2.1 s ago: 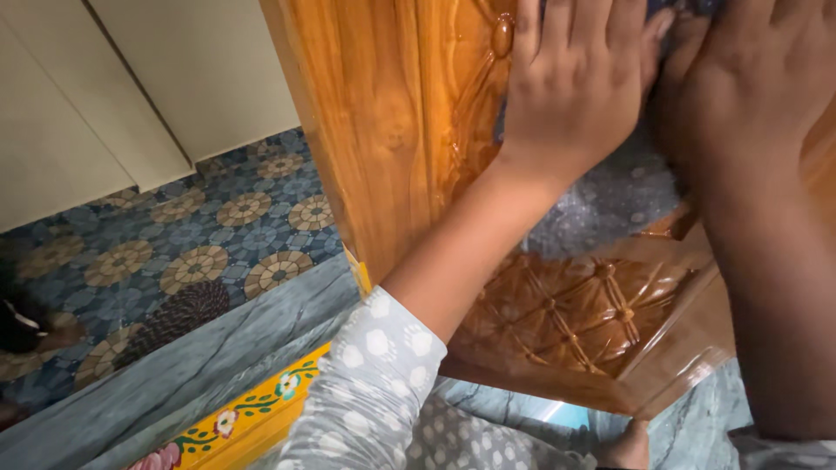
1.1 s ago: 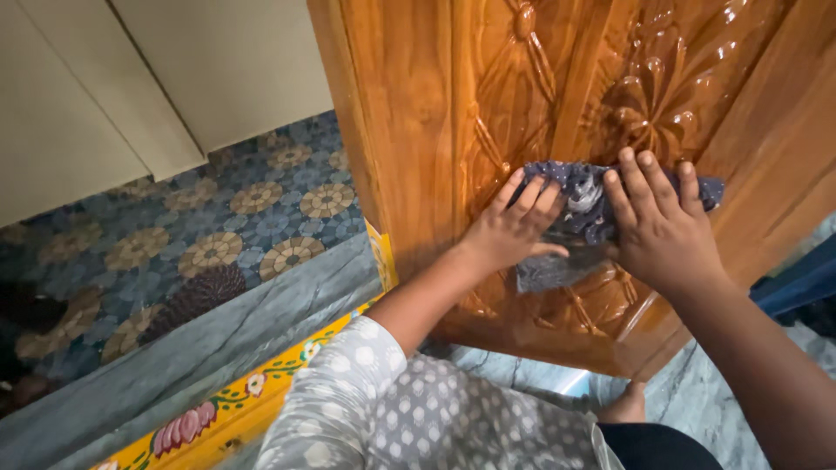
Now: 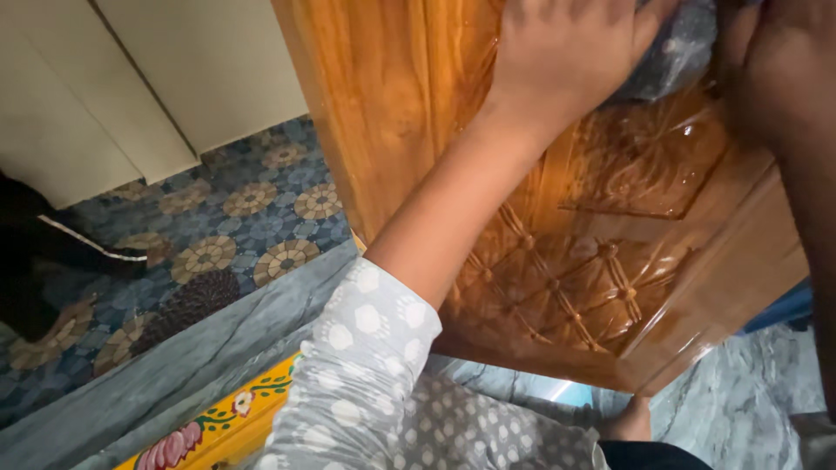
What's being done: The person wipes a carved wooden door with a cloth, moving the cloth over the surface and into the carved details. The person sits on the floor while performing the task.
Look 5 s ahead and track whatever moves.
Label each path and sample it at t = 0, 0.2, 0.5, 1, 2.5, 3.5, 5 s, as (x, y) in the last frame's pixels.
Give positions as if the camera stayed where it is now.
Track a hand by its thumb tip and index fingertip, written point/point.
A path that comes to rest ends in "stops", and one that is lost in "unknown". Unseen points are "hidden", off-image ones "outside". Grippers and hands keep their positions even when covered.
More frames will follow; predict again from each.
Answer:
blue-grey dotted cloth: (679, 46) (668, 73) (660, 91) (620, 210) (594, 224) (553, 133) (717, 130)
right hand: (737, 36)/(743, 7) (724, 60)/(737, 33) (692, 141)/(728, 67) (599, 256)/(626, 213) (597, 269)/(608, 230) (586, 101)/(585, 39) (769, 241)/(771, 179)

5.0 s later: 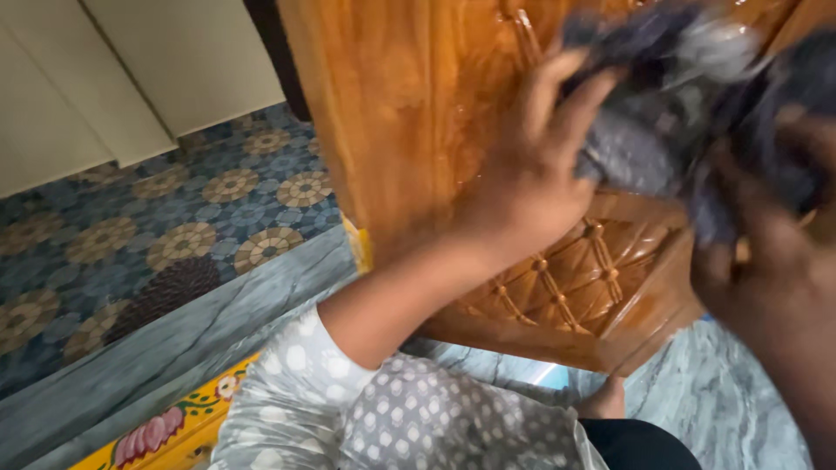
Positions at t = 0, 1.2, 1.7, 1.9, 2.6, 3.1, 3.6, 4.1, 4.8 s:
blue-grey dotted cloth: (679, 104) (668, 210) (595, 290) (596, 292) (411, 249) (498, 281) (609, 292) (466, 235) (490, 305)
left hand: (566, 160)/(598, 93) (607, 218)/(629, 183) (552, 306)/(557, 275) (542, 318)/(542, 281) (407, 277)/(389, 270) (494, 303)/(483, 282) (562, 330)/(566, 295) (426, 265)/(399, 242) (461, 315)/(434, 289)
right hand: (724, 208)/(726, 149) (643, 248)/(711, 207) (567, 318)/(626, 285) (560, 310)/(625, 279) (411, 288)/(404, 263) (500, 317)/(499, 299) (567, 304)/(609, 272) (451, 272)/(452, 249) (467, 320)/(458, 308)

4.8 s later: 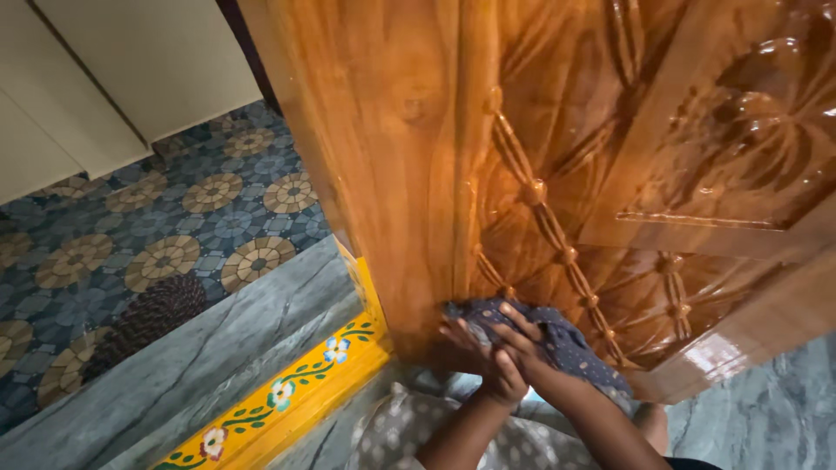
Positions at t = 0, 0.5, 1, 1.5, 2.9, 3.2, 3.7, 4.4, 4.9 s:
blue-grey dotted cloth: (542, 336) (651, 372) (554, 362) (522, 358) outside (755, 197) (799, 269) outside outside
left hand: (508, 350)/(474, 319) (625, 405)/(618, 359) (537, 364)/(544, 346) (494, 346)/(490, 329) outside (729, 229)/(724, 153) (703, 284)/(723, 239) outside outside
right hand: (511, 350)/(500, 337) (629, 409)/(635, 382) (551, 376)/(563, 347) (550, 363)/(554, 339) outside (744, 199)/outside (766, 276)/outside outside outside

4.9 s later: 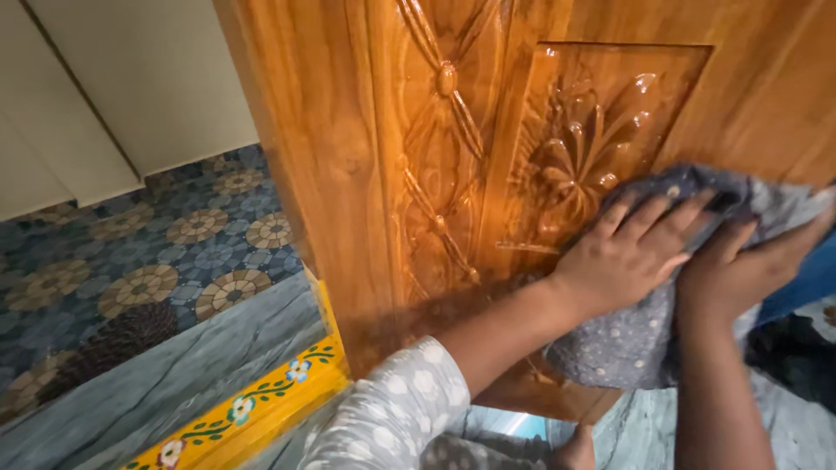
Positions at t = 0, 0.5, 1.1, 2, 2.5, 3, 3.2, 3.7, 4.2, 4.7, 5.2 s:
blue-grey dotted cloth: (679, 268) (657, 303) (510, 158) (400, 241) (471, 298) (585, 316) (585, 342) (539, 227) (548, 108) (541, 197) (577, 298)
left hand: (687, 258)/(706, 207) (631, 323)/(658, 275) (488, 129)/(445, 46) (370, 265)/(319, 240) (439, 325)/(402, 301) (536, 313)/(543, 275) (535, 311)/(545, 280) (437, 151)/(448, 127) (524, 91)/(512, 26) (513, 225)/(502, 186) (554, 322)/(557, 281)
right hand: (737, 222)/(808, 209) (658, 291)/(750, 279) (465, 91)/outside (356, 252)/(343, 217) (445, 316)/(436, 295) (572, 308)/(579, 282) (588, 324)/(585, 291) (634, 197)/(644, 165) (547, 83)/(611, 1) (516, 215)/(568, 161) (557, 306)/(626, 270)

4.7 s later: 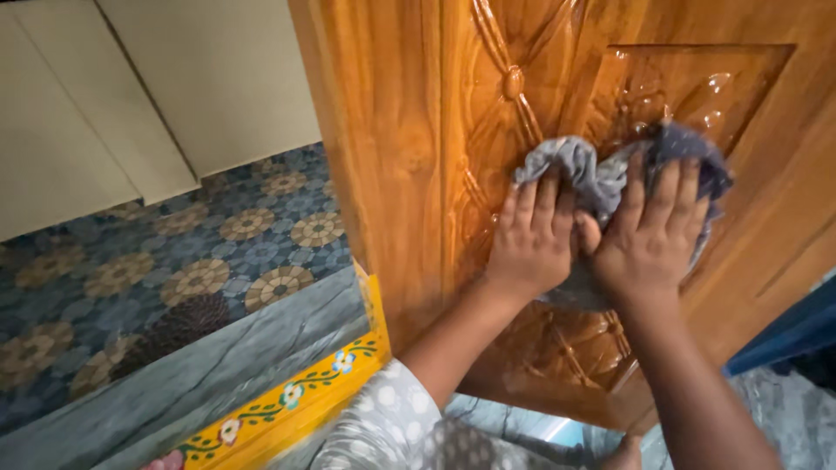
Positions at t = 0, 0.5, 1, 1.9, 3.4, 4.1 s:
blue-grey dotted cloth: (607, 196) (640, 301) (820, 139) (712, 337) (422, 273) (563, 279)
left hand: (576, 223)/(567, 184) (614, 325)/(619, 282) (809, 133)/(790, 45) (687, 356)/(716, 323) (403, 307)/(391, 291) (517, 267)/(502, 243)
right hand: (579, 214)/(638, 159) (617, 309)/(696, 274) (809, 100)/outside (720, 333)/(771, 333) (397, 300)/(392, 273) (594, 294)/(591, 247)

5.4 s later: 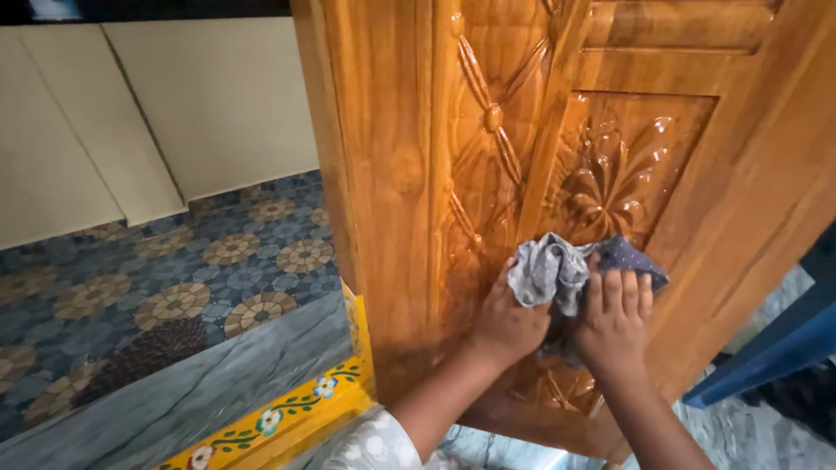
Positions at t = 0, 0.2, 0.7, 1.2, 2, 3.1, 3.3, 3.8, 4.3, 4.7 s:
blue-grey dotted cloth: (575, 277) (586, 285) (521, 283) (517, 217) (600, 231) (579, 193) (579, 77) (561, 107) (555, 269) (525, 358)
left hand: (545, 296)/(551, 255) (567, 307)/(573, 271) (503, 306)/(511, 283) (506, 240)/(502, 223) (587, 255)/(587, 220) (514, 197)/(514, 153) (550, 100)/(529, 41) (538, 124)/(528, 75) (515, 280)/(517, 259) (489, 367)/(495, 346)
right hand: (582, 294)/(595, 257) (598, 313)/(605, 281) (530, 302)/(535, 262) (543, 210)/(538, 175) (614, 238)/(629, 215) (616, 230)/(646, 178) (583, 127)/(620, 56) (565, 155)/(593, 87) (526, 303)/(541, 285) (526, 412)/(536, 371)

